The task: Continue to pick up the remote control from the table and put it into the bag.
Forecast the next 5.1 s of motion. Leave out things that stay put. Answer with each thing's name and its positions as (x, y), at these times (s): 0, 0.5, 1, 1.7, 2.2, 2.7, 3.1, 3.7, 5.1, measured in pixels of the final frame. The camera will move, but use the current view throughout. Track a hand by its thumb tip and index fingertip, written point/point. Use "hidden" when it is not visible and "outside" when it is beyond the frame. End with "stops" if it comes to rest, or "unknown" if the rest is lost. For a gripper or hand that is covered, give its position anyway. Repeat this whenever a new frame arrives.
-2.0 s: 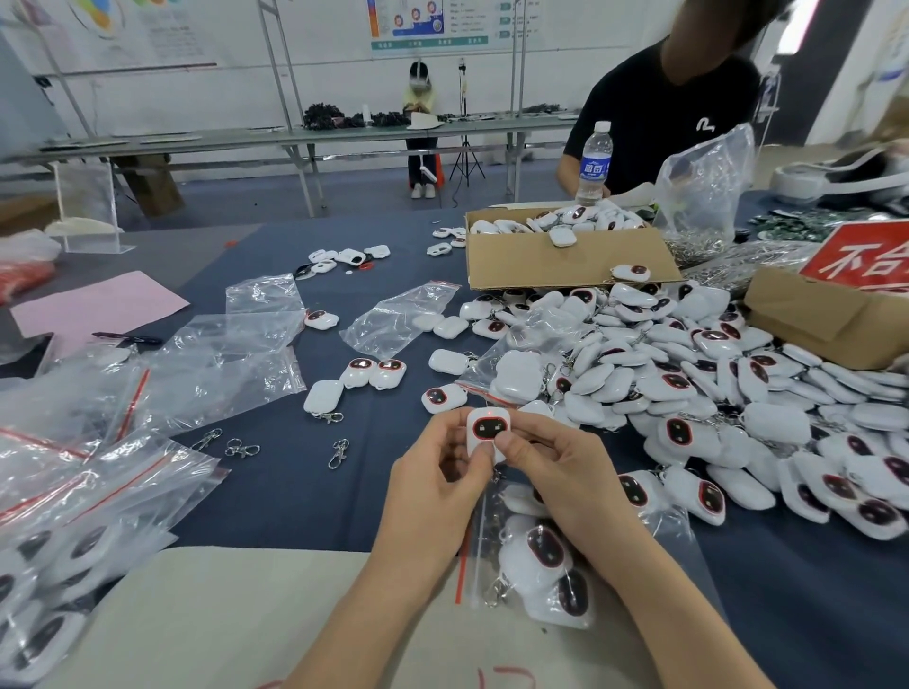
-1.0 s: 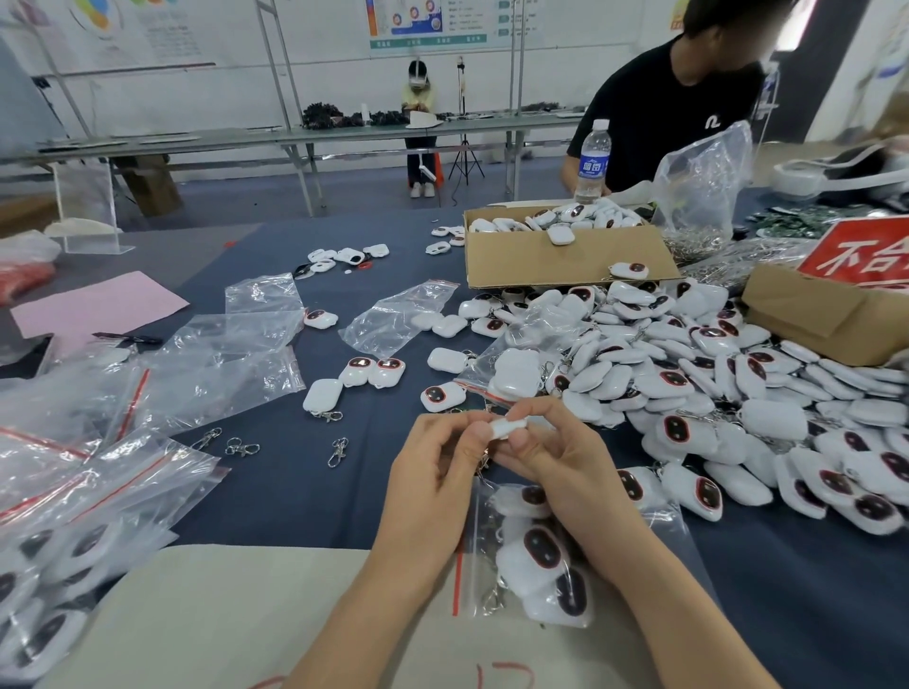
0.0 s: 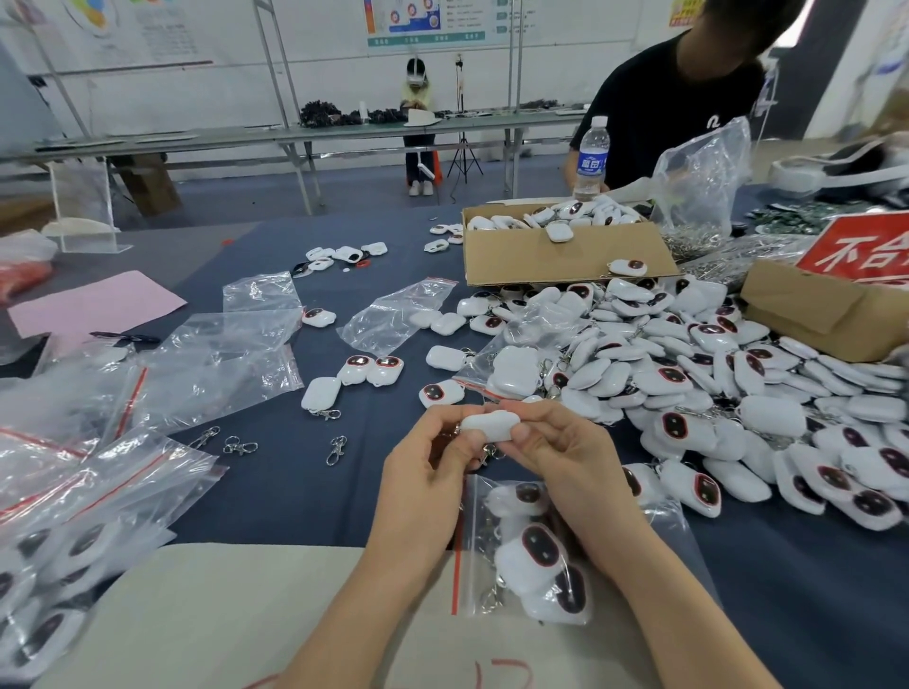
white keychain remote control: (490, 425) (446, 425) (442, 511) (512, 535) (487, 596) stops
white keychain remote control: hidden hidden hidden hidden hidden hidden (624, 394) (530, 427) (491, 441)
clear zip bag with red seal: (552, 547) (552, 547) (554, 550) (560, 548) (556, 549) (556, 549) (556, 549) (538, 574) (535, 569)
left hand: (473, 432)/(491, 416) (444, 436)/(451, 407) (448, 487)/(448, 494) (485, 478)/(502, 466) (417, 462)/(439, 435) (417, 456)/(443, 438) (431, 449)/(456, 439) (467, 543)/(488, 520) (485, 426)/(504, 418)
right hand: (510, 428)/(499, 412) (506, 409)/(484, 403) (483, 466)/(471, 464) (483, 463)/(464, 455) (585, 417)/(580, 374) (599, 429)/(607, 380) (613, 382)/(613, 345) (533, 432)/(528, 375) (499, 434)/(491, 414)

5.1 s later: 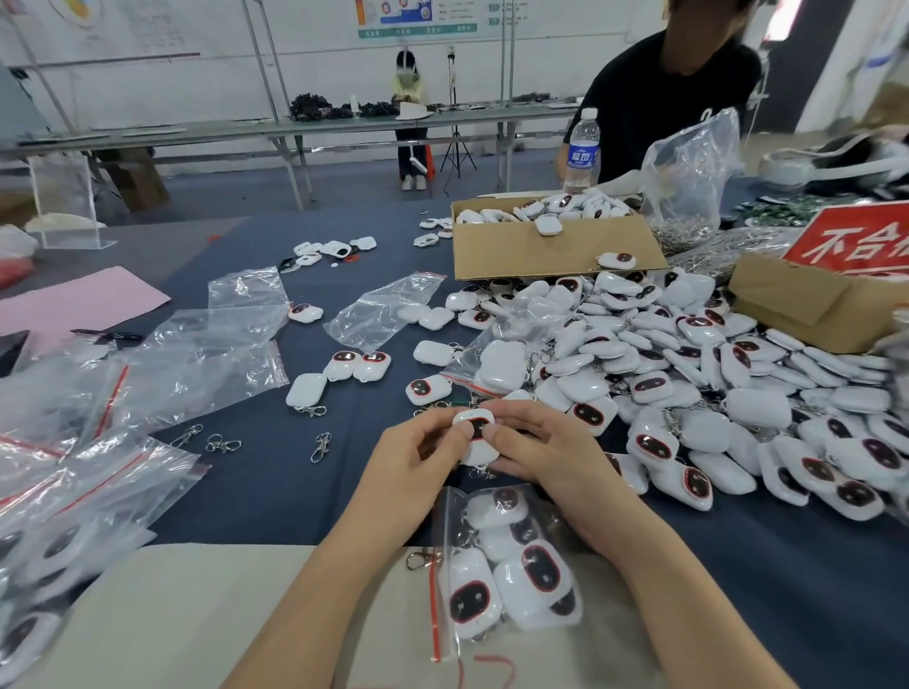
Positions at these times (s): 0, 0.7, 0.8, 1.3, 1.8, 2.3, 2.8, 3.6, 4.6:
left hand: (469, 421)/(489, 412) (471, 423)/(494, 409) (472, 423)/(495, 409) (480, 433)/(493, 413) (475, 436)/(496, 416) (479, 446)/(494, 407) (478, 437)/(474, 414) (494, 437)/(483, 424) (465, 440)/(479, 418)
right hand: (484, 429)/(476, 409) (483, 430)/(474, 414) (484, 429)/(476, 414) (483, 429)/(476, 413) (480, 439)/(475, 417) (485, 439)/(476, 415) (487, 438)/(483, 412) (491, 441)/(487, 418) (488, 445)/(503, 436)

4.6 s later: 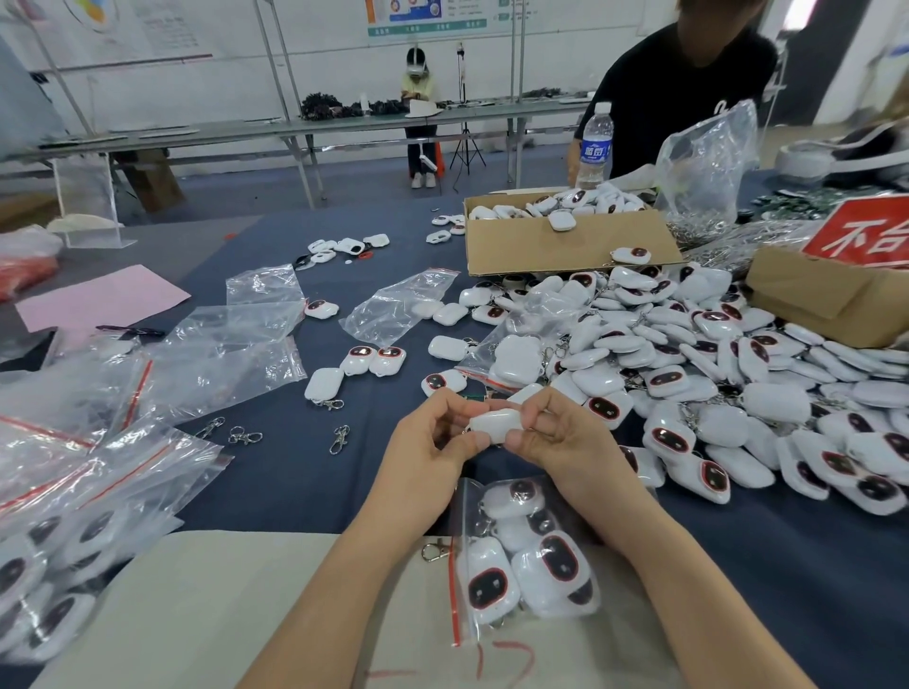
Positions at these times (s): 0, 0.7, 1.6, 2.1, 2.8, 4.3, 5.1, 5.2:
white keychain remote control: (496, 425) (494, 420) (427, 448) (442, 513) (520, 550) stops
white keychain remote control: hidden hidden hidden hidden hidden (602, 375) (532, 393) (518, 402)
clear zip bag with red seal: (537, 554) (537, 554) (537, 554) (546, 561) (557, 569) (561, 551) stops
left hand: (482, 433)/(496, 411) (475, 412)/(494, 400) (409, 451)/(430, 442) (434, 516)/(434, 475) (446, 528)/(457, 470) (386, 472)/(415, 456) (426, 424)/(453, 409) (435, 409)/(452, 388)
right hand: (505, 437)/(520, 429) (504, 421)/(504, 417) (495, 447)/(471, 442) (476, 478)/(456, 462) (466, 479)/(444, 460) (601, 375)/(602, 401) (528, 385)/(516, 402) (513, 396)/(502, 404)

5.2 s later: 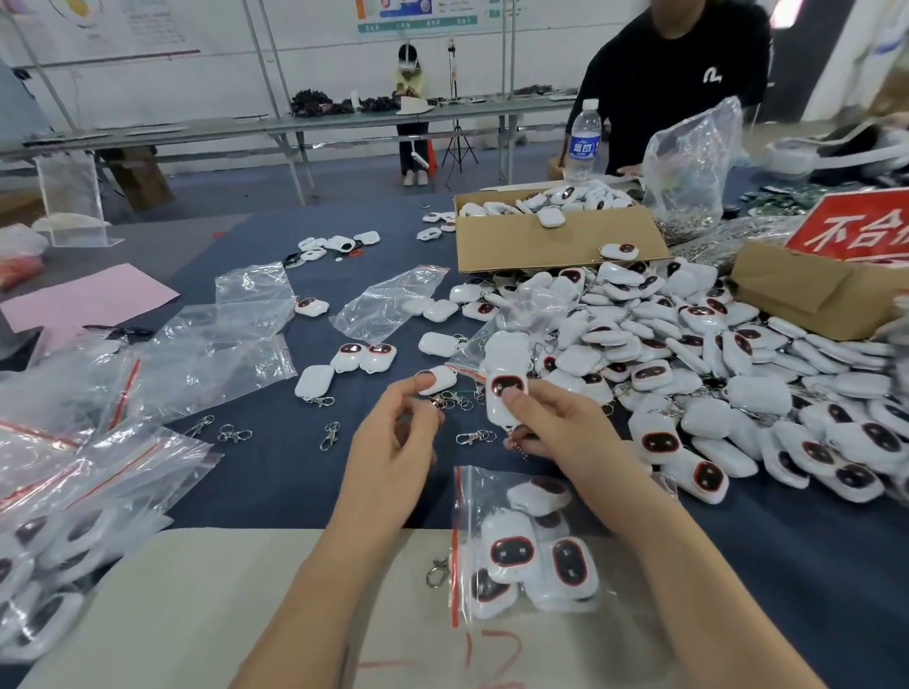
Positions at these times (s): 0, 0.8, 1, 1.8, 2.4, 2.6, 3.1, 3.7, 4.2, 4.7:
white keychain remote control: (506, 396) (476, 430) (476, 429) (480, 428) (475, 426) (476, 426) (479, 417) stops
left hand: (424, 405)/(441, 384) (472, 422)/(480, 433) (472, 425)/(482, 431) (473, 421)/(488, 421) (479, 439)/(485, 413) (477, 441)/(485, 416) (475, 426)/(480, 406) (471, 418)/(480, 413) (482, 426)/(479, 403) (481, 422)/(482, 396)
right hand: (501, 391)/(491, 399) (483, 424)/(490, 457) (486, 426)/(493, 457) (489, 420)/(466, 421) (478, 436)/(464, 416) (477, 436)/(465, 416) (479, 428)/(472, 407) (479, 428)/(476, 415) (491, 418)/(490, 409) (492, 439)/(485, 412)

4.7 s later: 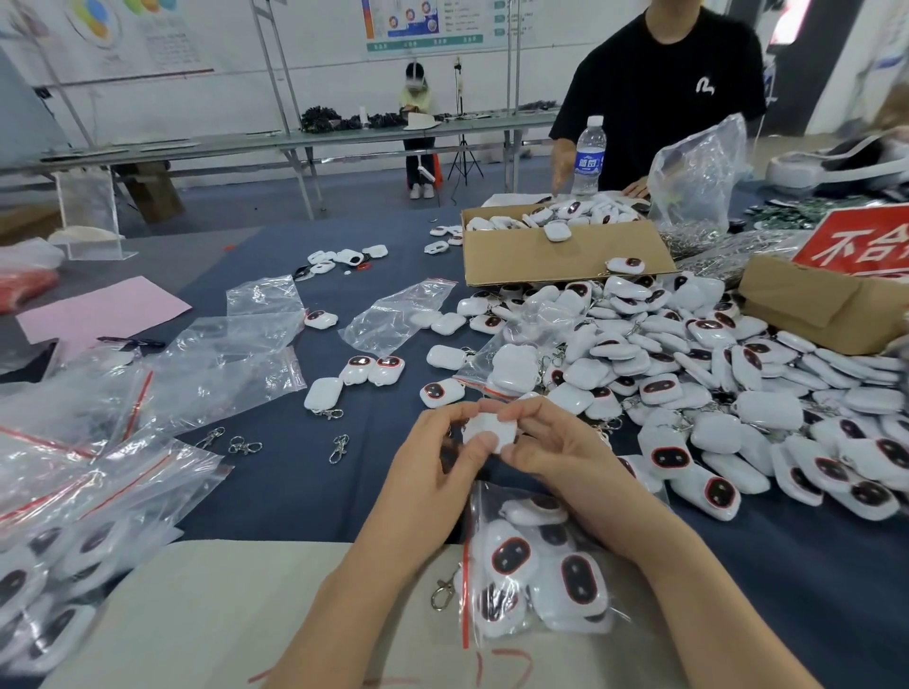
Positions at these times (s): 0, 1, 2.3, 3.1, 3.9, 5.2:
white keychain remote control: (489, 432) (491, 427) (451, 526) (500, 513) (538, 506) (538, 506)
left hand: (489, 435)/(491, 409) (481, 443)/(489, 407) (436, 487)/(448, 512) (476, 502)/(487, 492) (378, 485)/(411, 450) (484, 420)/(494, 422)
right hand: (501, 452)/(494, 426) (509, 420)/(498, 399) (482, 470)/(458, 474) (478, 462)/(458, 449) (605, 415)/(615, 379) (490, 419)/(505, 428)

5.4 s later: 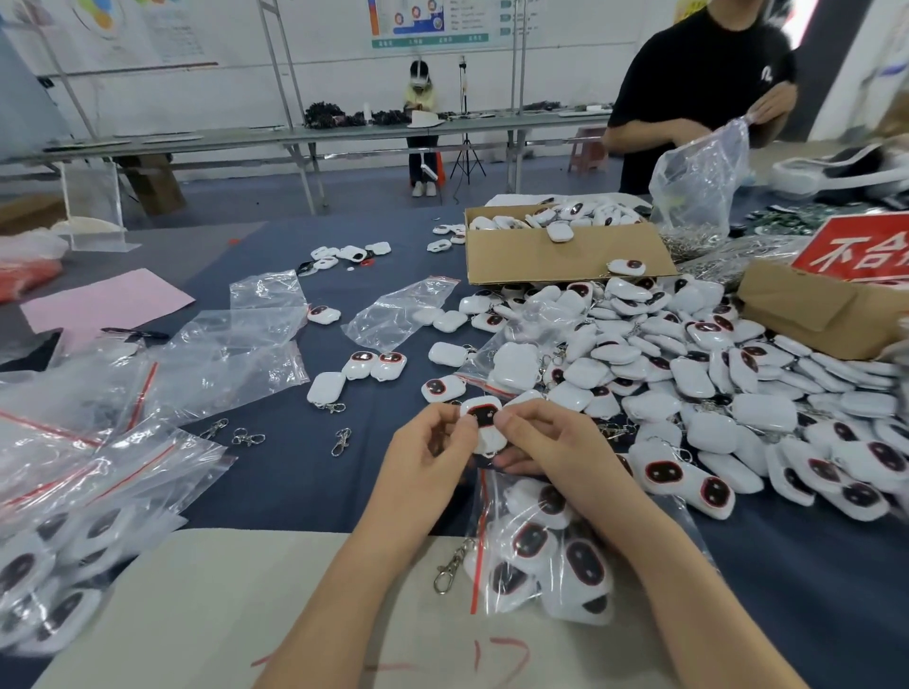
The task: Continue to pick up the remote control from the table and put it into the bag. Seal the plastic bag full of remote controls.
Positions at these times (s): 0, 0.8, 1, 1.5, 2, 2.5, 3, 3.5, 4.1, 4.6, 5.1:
left hand: (472, 415)/(485, 428) (478, 425)/(491, 438) (481, 426)/(493, 438) (491, 434)/(494, 421) (494, 438)/(491, 422) (482, 431)/(496, 408) (487, 432)/(496, 411) (484, 436)/(482, 395) (482, 440)/(491, 418) (485, 437)/(496, 400) (477, 415)/(492, 412)
right hand: (494, 418)/(493, 424) (494, 426)/(491, 424) (496, 424)/(490, 423) (497, 421)/(492, 415) (495, 425)/(489, 419) (492, 423)/(488, 404) (506, 420)/(500, 414) (499, 448)/(494, 407) (508, 440)/(500, 425) (509, 416)/(500, 406) (509, 401)/(495, 430)

